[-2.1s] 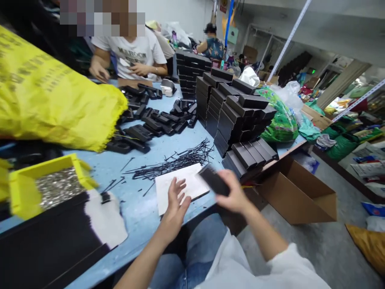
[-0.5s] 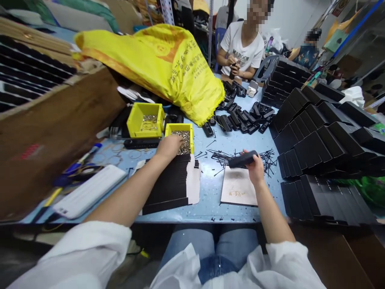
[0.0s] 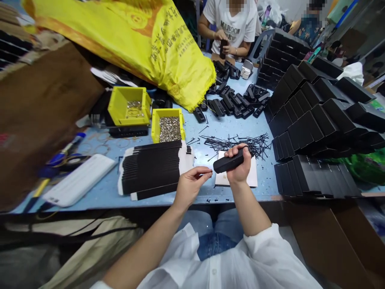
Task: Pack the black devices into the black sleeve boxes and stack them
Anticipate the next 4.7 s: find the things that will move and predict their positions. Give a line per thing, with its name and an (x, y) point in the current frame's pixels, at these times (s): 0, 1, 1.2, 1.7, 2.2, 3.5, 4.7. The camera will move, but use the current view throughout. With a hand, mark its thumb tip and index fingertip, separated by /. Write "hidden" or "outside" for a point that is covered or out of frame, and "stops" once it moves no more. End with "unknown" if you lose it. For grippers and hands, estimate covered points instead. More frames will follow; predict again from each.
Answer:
black oblong device: (230, 161) (240, 165) (241, 165) (241, 165) (241, 165) (189, 180) hidden
black sleeve box: hidden (167, 183) (197, 193) (195, 195) (208, 193) (189, 183) (202, 177)
left hand: (212, 173)/(211, 172) (170, 187)/(169, 183) (199, 190)/(202, 178) (198, 213)/(194, 175) (217, 198)/(203, 166) (198, 183)/(184, 164) (210, 181)/(196, 156)
right hand: (245, 148)/(240, 149) (239, 159)/(246, 151) (209, 182)/(209, 169) (202, 202)/(206, 197) (211, 192)/(204, 180) (208, 159)/(208, 160) (202, 177)/(199, 168)

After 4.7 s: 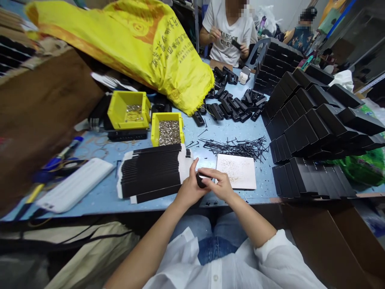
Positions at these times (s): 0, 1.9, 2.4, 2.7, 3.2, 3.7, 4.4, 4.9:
black oblong device: hidden (216, 110) (222, 161) (226, 164) (235, 170) (240, 173) stops
black sleeve box: hidden hidden (157, 192) (157, 192) (160, 190) (179, 201) (203, 192) (207, 196)
left hand: (211, 184)/(196, 159) (179, 141)/(180, 141) (200, 168)/(199, 167) (207, 175)/(202, 172) (176, 188)/(172, 175) unknown
right hand: (203, 179)/(199, 170) (214, 117)/(217, 117) (221, 161)/(222, 151) (239, 153)/(236, 154) (230, 167)/(232, 167) (199, 189)/(195, 178) (209, 185)/(201, 175) (240, 183)/(229, 175)

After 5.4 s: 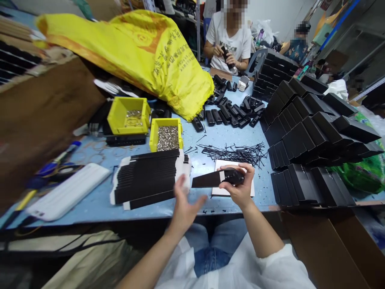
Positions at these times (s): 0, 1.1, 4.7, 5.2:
black sleeve box: (208, 180) (195, 184) (354, 194) hidden
left hand: (204, 184)/(199, 177) (204, 190)/(195, 170) (220, 180)/(215, 169) unknown
right hand: (217, 189)/(232, 168) (201, 178)/(197, 169) (348, 184)/(356, 179) (215, 136)/(214, 130)

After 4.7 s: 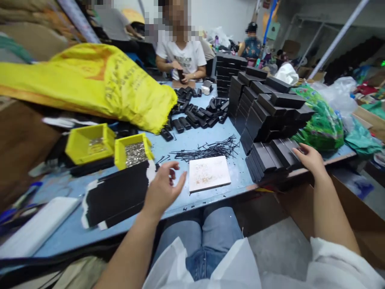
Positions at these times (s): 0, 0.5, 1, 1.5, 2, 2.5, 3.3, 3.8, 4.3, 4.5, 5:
black oblong device: (178, 126) (178, 126) (178, 126) (190, 145) (191, 166) (188, 170) (195, 169) (195, 169) (195, 169) (204, 172) (181, 166)
black sleeve box: hidden hidden hidden (119, 213) (119, 213) (119, 213) (158, 216) (167, 198) (173, 195) (171, 204) (172, 185)
right hand: (295, 147)/(302, 142) (181, 141)/(180, 136) (186, 136)/(185, 131) (193, 146)/(193, 142) (200, 157)/(202, 154) (197, 160)/(199, 161) (162, 192)/(159, 183) (175, 182)/(175, 178) (172, 190)/(164, 184) (211, 178)/(199, 174) (169, 184)/(184, 161)

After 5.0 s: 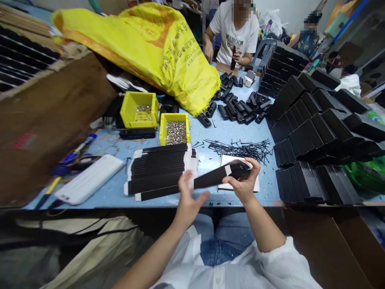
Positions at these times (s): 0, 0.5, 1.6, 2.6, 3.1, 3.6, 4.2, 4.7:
black oblong device: (238, 169) (200, 173) hidden hidden hidden hidden hidden hidden
black sleeve box: (212, 177) (201, 178) (210, 178) (234, 192) (315, 185) hidden hidden hidden
black oblong device: (204, 120) (204, 120) (204, 120) (204, 120) (204, 120) (202, 119) (227, 151) (246, 176)
left hand: (210, 185)/(199, 173) (207, 183)/(194, 168) (218, 186)/(207, 161) (249, 198)/(241, 184) (186, 134)/(172, 123) unknown
right hand: (220, 182)/(235, 160) (205, 146)/(203, 145) (214, 178)/(207, 172) (233, 223)/(252, 192) (302, 182)/(309, 171) (205, 122)/(207, 117) (225, 157)/(223, 155) (255, 163)/(253, 163)

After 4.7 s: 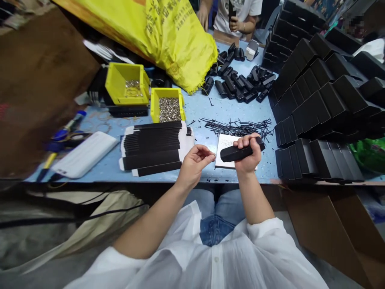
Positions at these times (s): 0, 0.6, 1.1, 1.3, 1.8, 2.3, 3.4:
black oblong device: (241, 150) (243, 154) (246, 154) (248, 152) (248, 152) (248, 152) (202, 142)
black sleeve box: (158, 169) (158, 169) (163, 160) (192, 181) (205, 166) (209, 164) (190, 154)
left hand: (215, 156)/(209, 152) (205, 164)/(202, 156) (173, 163)/(171, 159) (200, 168)/(203, 164) (208, 177)/(209, 160) (220, 173)/(210, 142) (198, 162)/(180, 146)
right hand: (250, 137)/(249, 139) (243, 147)/(244, 150) (246, 143)/(253, 136) (211, 162)/(209, 151) (221, 158)/(218, 155) (215, 164)/(208, 155) (199, 131)/(200, 120)

